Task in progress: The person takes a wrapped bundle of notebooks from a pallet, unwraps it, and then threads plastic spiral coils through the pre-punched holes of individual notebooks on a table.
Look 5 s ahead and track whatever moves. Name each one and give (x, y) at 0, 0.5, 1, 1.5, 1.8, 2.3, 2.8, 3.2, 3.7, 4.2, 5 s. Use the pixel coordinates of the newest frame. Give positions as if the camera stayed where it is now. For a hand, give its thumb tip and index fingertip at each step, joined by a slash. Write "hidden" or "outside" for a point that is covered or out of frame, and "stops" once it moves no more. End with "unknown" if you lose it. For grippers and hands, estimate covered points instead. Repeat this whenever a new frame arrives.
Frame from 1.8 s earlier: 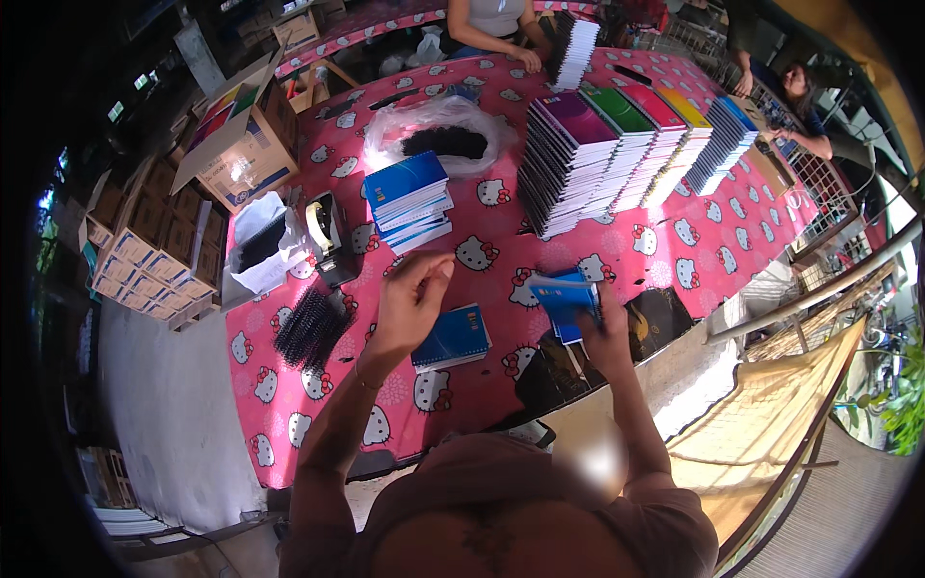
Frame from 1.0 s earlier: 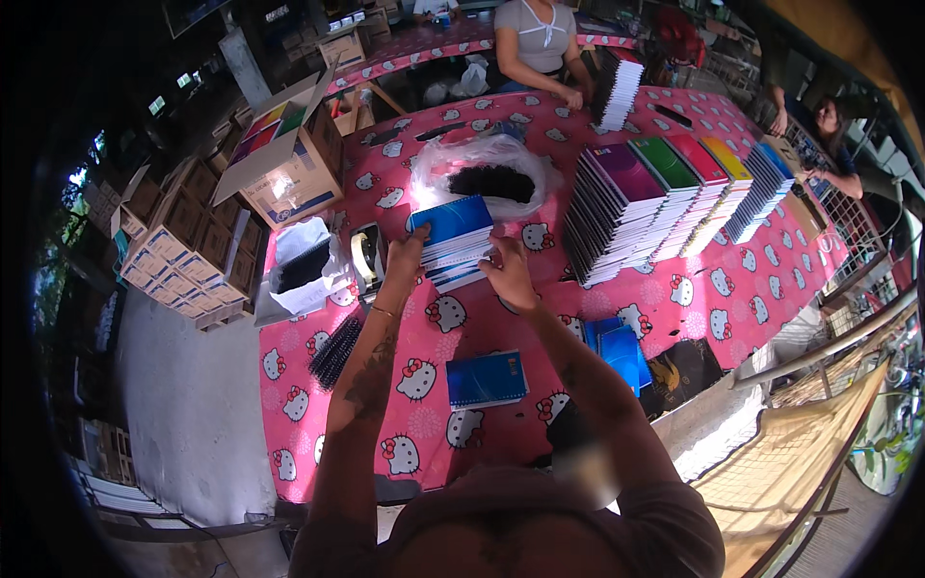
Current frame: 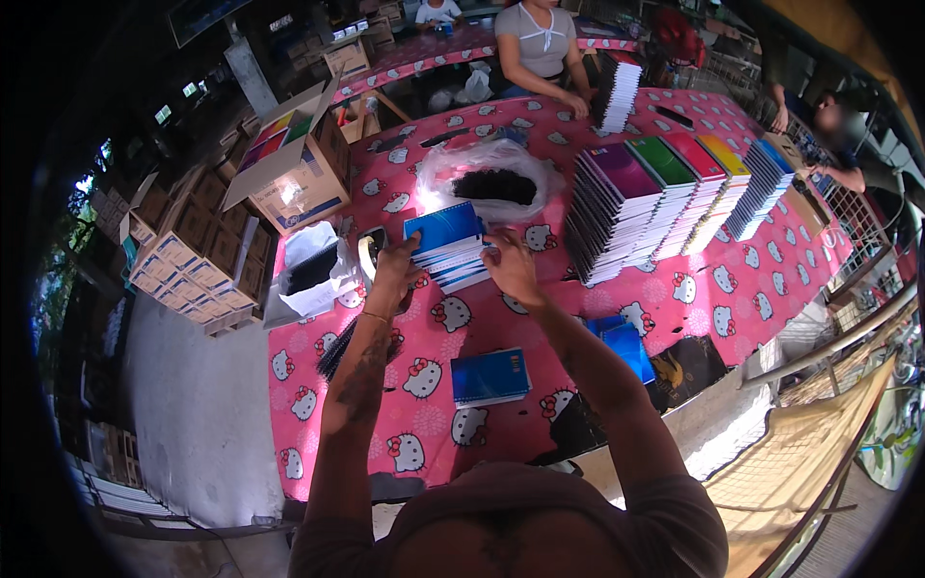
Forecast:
tall stack of blue notebooks: (449, 250) (449, 250) (449, 250) (449, 250) (466, 243) (469, 285) (476, 291) stops
small bunch of blue notebooks: (444, 231) (429, 219) (464, 217) (453, 226) hidden hidden hidden hidden hidden hidden hidden
blue notebook: (442, 227) (429, 216) (461, 218) (452, 222) (462, 221) (463, 268) (466, 274) (464, 281) (492, 377) (489, 370) (490, 370)
left hand: (417, 234)/(418, 246) (405, 213)/(395, 212) (429, 204)/(393, 167) (422, 236)/(411, 236) (425, 248)/(447, 251) (430, 301)/(452, 294) (471, 305)/(472, 287) (442, 295)/(445, 274) (467, 378)/(477, 355) (396, 364)/(389, 346) (388, 374)/(382, 355)
right hand: (484, 255)/(485, 236) (505, 244)/(505, 221) (478, 209)/(488, 196) (491, 210)/(493, 218) (509, 233)/(495, 235) (512, 279)/(496, 282) (550, 334)/(546, 331) (529, 351)/(535, 323) (515, 381)/(518, 337) (501, 377)/(494, 360) (503, 372)/(495, 357)

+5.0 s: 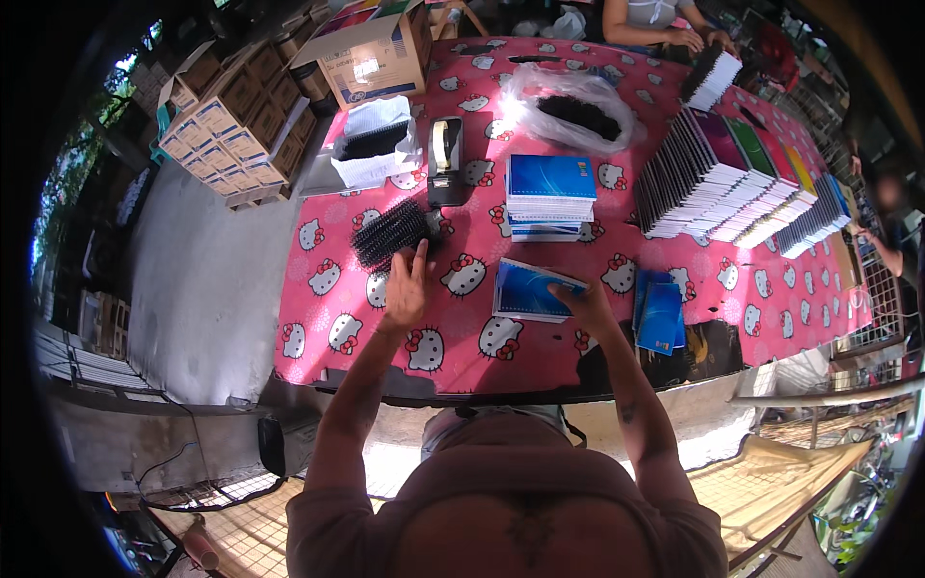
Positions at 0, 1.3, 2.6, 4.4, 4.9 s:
blue notebook: (543, 280) (541, 280) (555, 286) (571, 256) (658, 300)
black spiral coil: hidden (473, 253) (546, 266) (584, 248) hidden
left hand: (425, 264)/(425, 243) (507, 277)/(505, 239) (554, 307)/(546, 241) (576, 285)/(584, 268) (542, 214)/(557, 195)
right hand: (550, 289)/(545, 273) (549, 289)/(543, 271) (547, 297)/(543, 277) (585, 283)/(599, 269) (647, 293)/(688, 265)

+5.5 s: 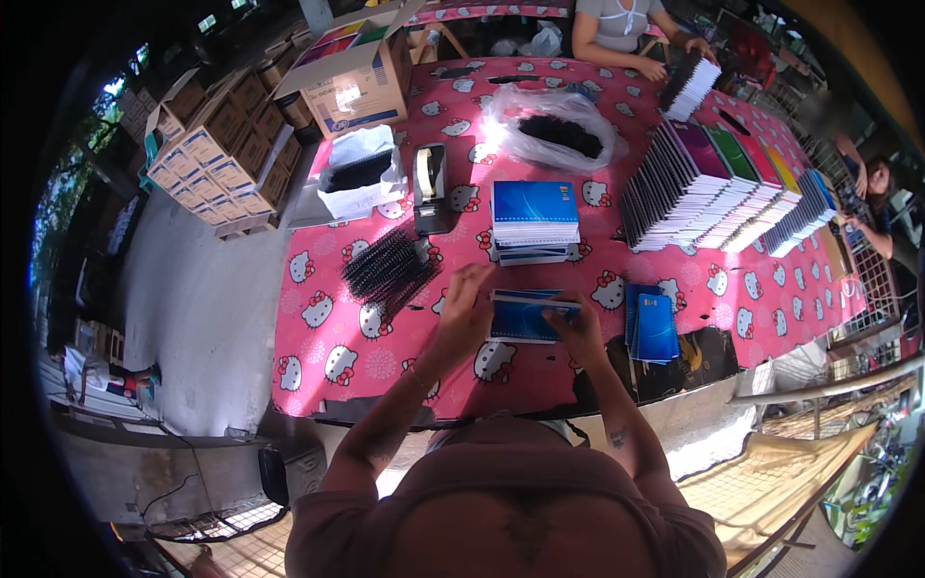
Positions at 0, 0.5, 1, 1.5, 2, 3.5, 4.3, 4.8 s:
blue notebook: (532, 311) (534, 308) (533, 308) (535, 306) (550, 299) (537, 302) stops
black spiral coil: hidden hidden hidden (401, 277) (496, 286) (478, 286) (478, 289) (465, 283)
left hand: (484, 301)/(494, 270) (433, 286)/(430, 276) (441, 306)/(441, 294) (415, 280)/(413, 273) (506, 296)/(501, 269) (491, 301)/(493, 287) (491, 291)/(493, 280) (488, 290)/(484, 281)
right hand: (545, 316)/(551, 302) (543, 311)/(540, 296) (544, 311)/(542, 297) (545, 313)/(543, 297) (560, 304)/(558, 291) (553, 308)/(548, 294) (549, 312)/(546, 297) (541, 318)/(535, 301)

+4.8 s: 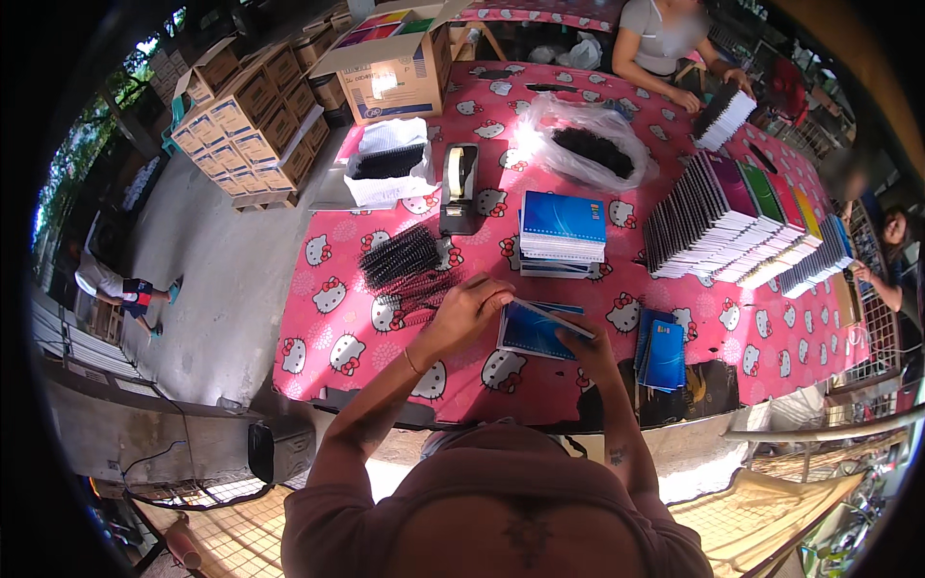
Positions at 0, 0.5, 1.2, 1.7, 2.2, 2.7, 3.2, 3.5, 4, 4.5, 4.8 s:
blue notebook: (549, 321) (550, 322) (563, 325) (573, 330) (563, 323) (558, 325) (561, 325) (564, 327) (637, 328) (667, 348) (667, 348)
blue notebook: (530, 337) (530, 337) (530, 337) (530, 337) (530, 337) (530, 337) (530, 337) (530, 337) (530, 337) (560, 333) (551, 321)
black spiral coil: (488, 290) (498, 296) (529, 307) (547, 318) (558, 308) (560, 323) (564, 322) (570, 317) (640, 321) hidden hidden
left hand: (510, 300)/(507, 291) (518, 314)/(518, 291) (550, 316)/(533, 255) (568, 334)/(569, 278) (580, 350)/(579, 279) (558, 332)/(566, 311) (564, 337)/(569, 320) (559, 334)/(566, 319) (597, 321)/(607, 301) (548, 333)/(554, 318) (522, 323)/(537, 301)
right hand: (557, 334)/(553, 317) (556, 333)/(553, 314) (561, 330)/(558, 311) (566, 336)/(561, 320) (557, 331)/(554, 315) (545, 337)/(544, 315) (583, 334)/(579, 326) (575, 329)/(587, 310) (646, 358)/(654, 330) (581, 356)/(609, 312) (559, 330)/(573, 316)

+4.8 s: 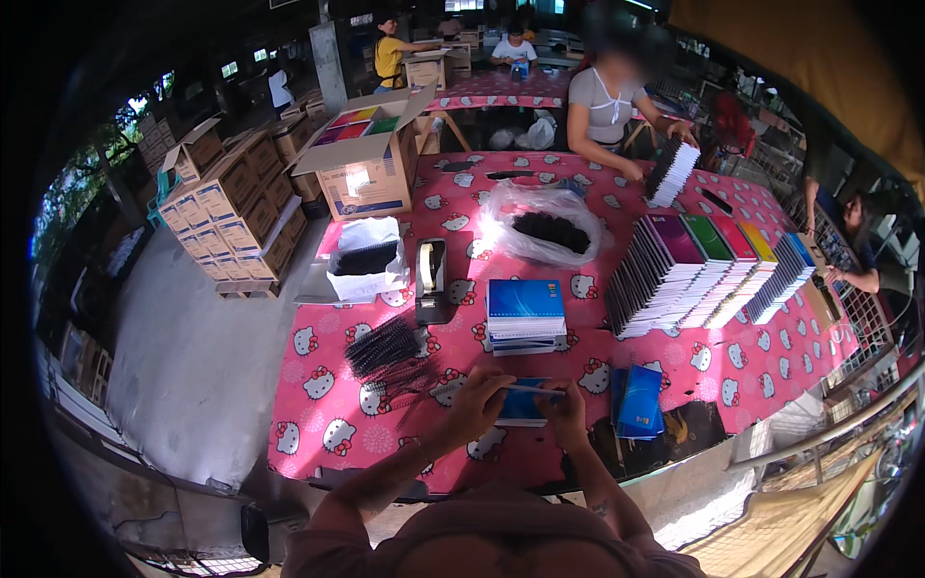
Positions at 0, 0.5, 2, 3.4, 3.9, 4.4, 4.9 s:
black spiral coil: hidden hidden (441, 404) (468, 369) (485, 350) (496, 361) (516, 369)
left hand: (500, 397)/(511, 375) (427, 402)/(423, 380) (454, 381)/(461, 380) (507, 411)/(491, 363) (521, 418)/(500, 366) (519, 452)/(519, 402) (525, 448)/(536, 403)

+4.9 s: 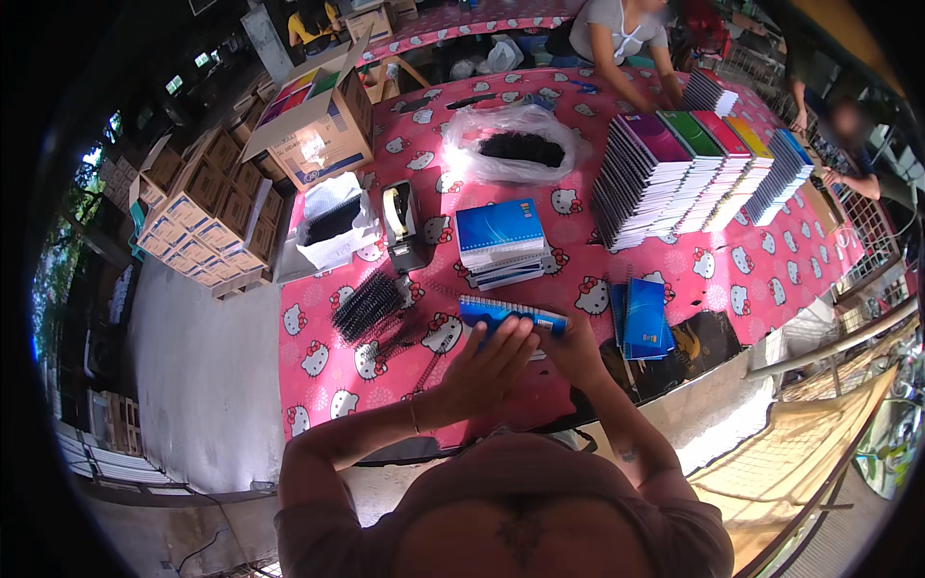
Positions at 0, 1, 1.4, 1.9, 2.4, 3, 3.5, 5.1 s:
blue notebook: (513, 316) (525, 324) (527, 324) (538, 311) (645, 317) stops
black spiral coil: (499, 303) (525, 317) (527, 317) (544, 301) hidden hidden hidden hidden
black spiral coil: hidden hidden hidden hidden hidden hidden (421, 323) (464, 302)
left hand: (525, 388)/(526, 338) (525, 325)/(526, 313) (527, 328)/(527, 312) (533, 326)/(536, 310) (513, 356)/(518, 338) (492, 335)/(506, 308) (447, 332)/(448, 319) (493, 330)/(478, 291)
right hand: (527, 328)/(524, 314) (525, 330)/(523, 311) (554, 326)/(548, 318) (548, 327)/(565, 299) (649, 307)/(675, 281) (527, 335)/(532, 314) stops

